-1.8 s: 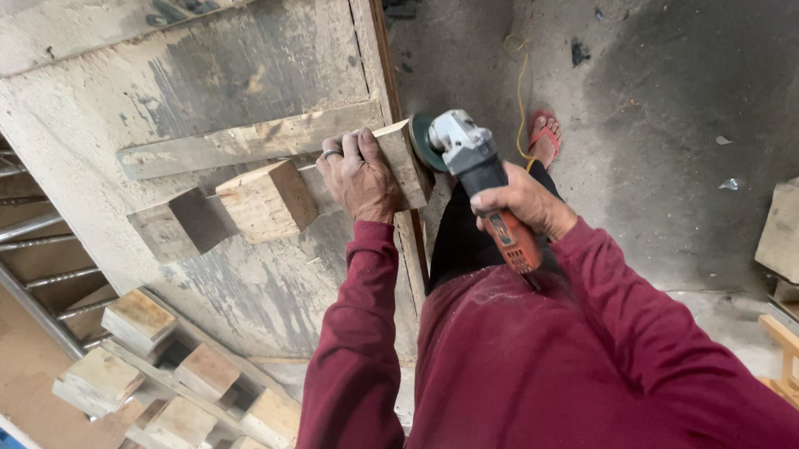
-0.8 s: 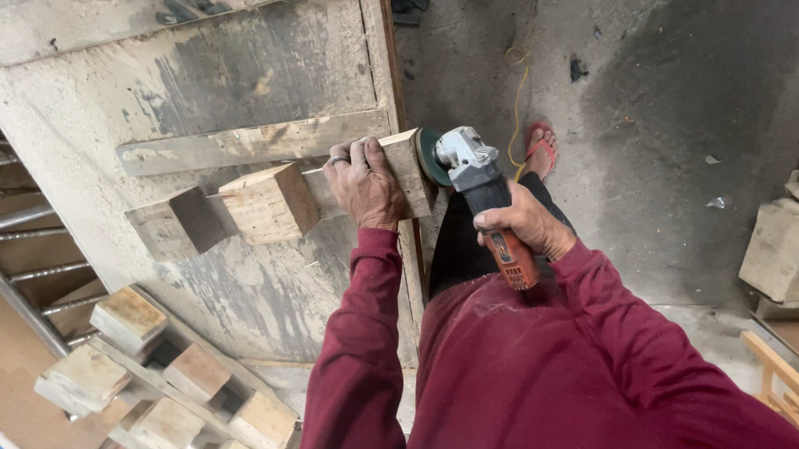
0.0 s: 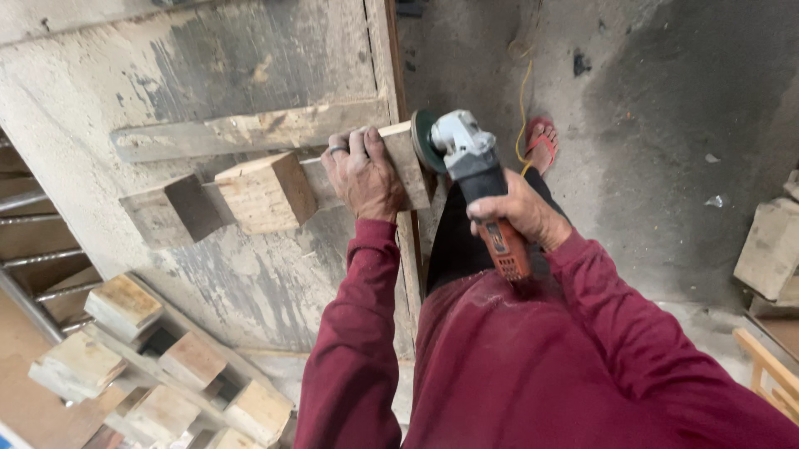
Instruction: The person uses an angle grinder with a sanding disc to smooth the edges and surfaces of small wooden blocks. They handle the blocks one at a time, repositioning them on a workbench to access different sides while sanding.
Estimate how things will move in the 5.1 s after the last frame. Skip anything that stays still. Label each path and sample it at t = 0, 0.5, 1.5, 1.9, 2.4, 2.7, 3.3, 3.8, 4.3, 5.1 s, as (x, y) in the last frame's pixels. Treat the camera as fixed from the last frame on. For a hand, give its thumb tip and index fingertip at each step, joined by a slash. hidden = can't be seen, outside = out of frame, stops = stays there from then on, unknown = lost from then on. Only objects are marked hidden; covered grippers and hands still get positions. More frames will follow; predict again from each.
orange and grey angle grinder: (482, 187) (487, 199) (489, 211) (491, 201) (496, 197) (491, 189) (495, 203) (495, 198) (491, 190) (493, 201)
right hand: (475, 209)/(472, 191) (478, 220)/(475, 197) (484, 233)/(478, 214) (487, 228)/(480, 207) (494, 224)/(486, 201) (492, 211)/(483, 193) (492, 218)/(484, 202) (490, 216)/(489, 209) (487, 205)/(483, 194) (488, 220)/(486, 207)

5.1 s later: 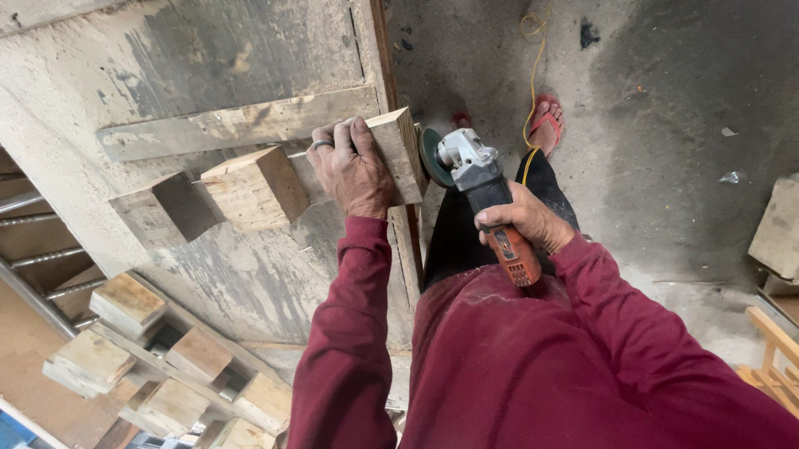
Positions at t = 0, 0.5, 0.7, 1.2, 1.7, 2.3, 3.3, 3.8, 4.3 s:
orange and grey angle grinder: (487, 196) (495, 209) (500, 220) (496, 212) (489, 178) (493, 202) (493, 215) (487, 216) (491, 204)
right hand: (482, 217)/(481, 202) (488, 230)/(486, 222) (495, 240)/(493, 225) (492, 236)/(490, 225) (486, 194)/(481, 180) (487, 223)/(484, 205) (486, 239)/(483, 211) (484, 247)/(476, 211) (487, 229)/(482, 198)

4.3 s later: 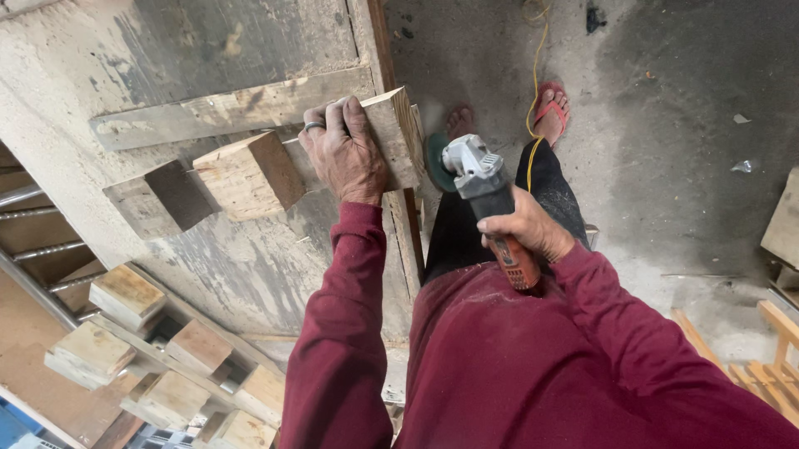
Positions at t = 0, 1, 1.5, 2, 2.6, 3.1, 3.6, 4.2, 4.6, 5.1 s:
orange and grey angle grinder: (489, 201) (488, 185) (485, 183) (489, 179) (484, 182) (484, 175) (488, 174) (495, 206) (497, 206) (498, 197)
right hand: (485, 225)/(482, 195) (482, 211)/(479, 189) (480, 208)/(477, 186) (480, 201)/(479, 177) (478, 208)/(475, 185) (479, 195)/(478, 171) (479, 197)/(478, 177) (490, 227)/(486, 205) (491, 228)/(484, 203) (494, 214)/(487, 195)

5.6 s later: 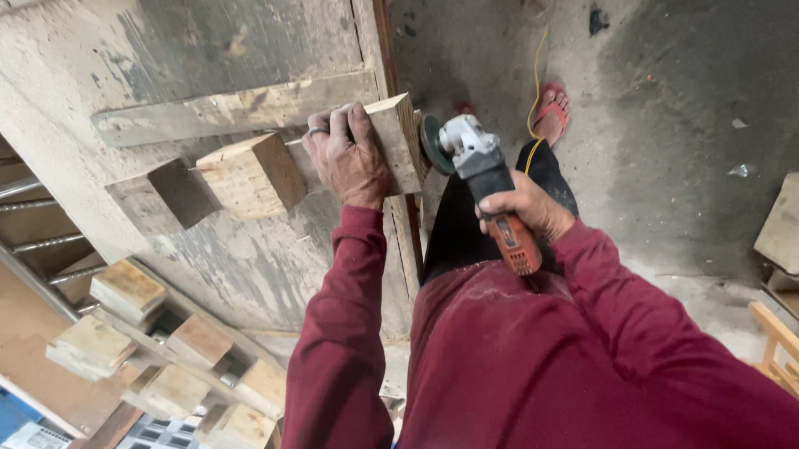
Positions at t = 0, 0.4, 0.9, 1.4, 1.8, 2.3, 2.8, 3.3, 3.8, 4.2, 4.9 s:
orange and grey angle grinder: (489, 183) (486, 175) (490, 188) (487, 188) (485, 198) (483, 191) (476, 173) (477, 179) (477, 186) (472, 162) (495, 189)
right hand: (487, 207)/(483, 202) (483, 200)/(478, 194) (489, 208)/(481, 194) (486, 205)/(478, 189) (481, 219)/(474, 201) (481, 221)/(472, 203) (472, 200)/(467, 176) (468, 199)/(462, 172) (471, 205)/(460, 174) (468, 195)/(466, 173) (489, 217)/(484, 191)

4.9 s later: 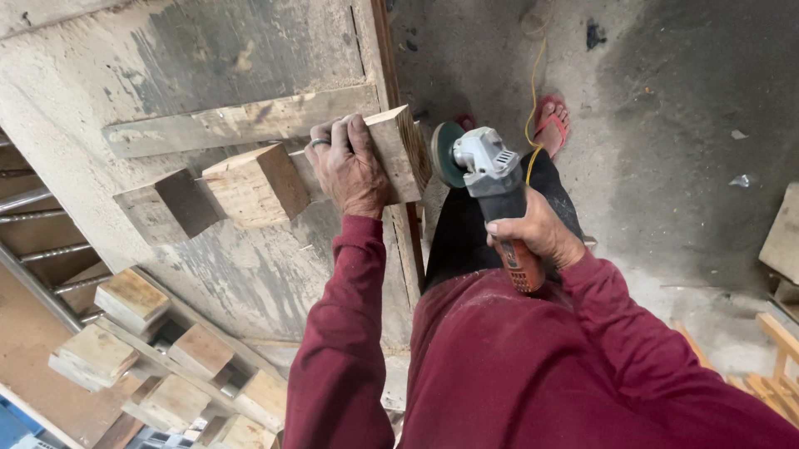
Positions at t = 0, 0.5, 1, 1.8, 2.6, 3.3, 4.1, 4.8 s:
orange and grey angle grinder: (498, 198) (485, 208) (488, 195) (497, 229) (529, 197) (360, 164) (183, 129) (164, 134)
wooden plank with three blocks: (262, 186) (264, 187) (265, 190) (256, 182) (252, 196) (215, 218) (204, 211) (221, 215)
left hand: (358, 119)/(355, 121) (359, 119)/(357, 121) (367, 124)/(363, 126) (358, 115)/(350, 110) (334, 136)/(319, 126) (506, 217)/(444, 196) (302, 162)/(280, 187) (245, 158)/(241, 225)
right hand: (492, 226)/(488, 200) (482, 239)/(477, 206) (480, 220)/(481, 196) (495, 251)/(486, 212) (530, 210)/(525, 181) (406, 149)/(397, 104) (263, 123)/(250, 90) (223, 117)/(219, 101)

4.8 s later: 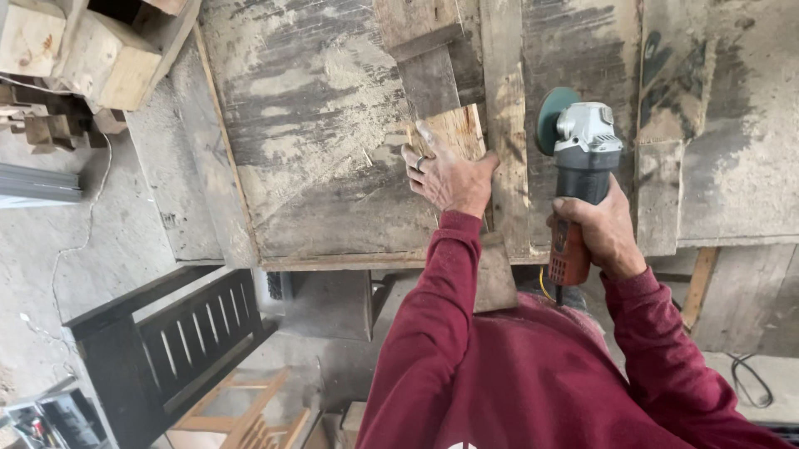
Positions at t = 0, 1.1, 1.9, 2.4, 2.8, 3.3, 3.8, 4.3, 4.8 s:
orange and grey angle grinder: (581, 185) (494, 153) (624, 138) (663, 106) (662, 103) (666, 112) (573, 179) stops
wooden plank with three blocks: (447, 147) (332, 129) (368, 132) (368, 132) (368, 132) (368, 132) (378, 144) (359, 173) (361, 153)
left hand: (496, 153)/(412, 120) (386, 159)/(349, 89) (639, 160)/(602, 157) (670, 140)/(625, 138) (680, 131)/(634, 132) (621, 149)/(595, 138) (374, 195)/(383, 193) (348, 199)/(371, 174) (338, 143)/(364, 151)
right hand: (563, 200)/(572, 175) (492, 183)/(514, 161) (591, 167)/(633, 150) (617, 150)/(660, 126) (627, 152)/(662, 123) (647, 145)/(683, 125) (458, 172)/(461, 152) (349, 141)/(348, 145) (372, 133)/(382, 123)

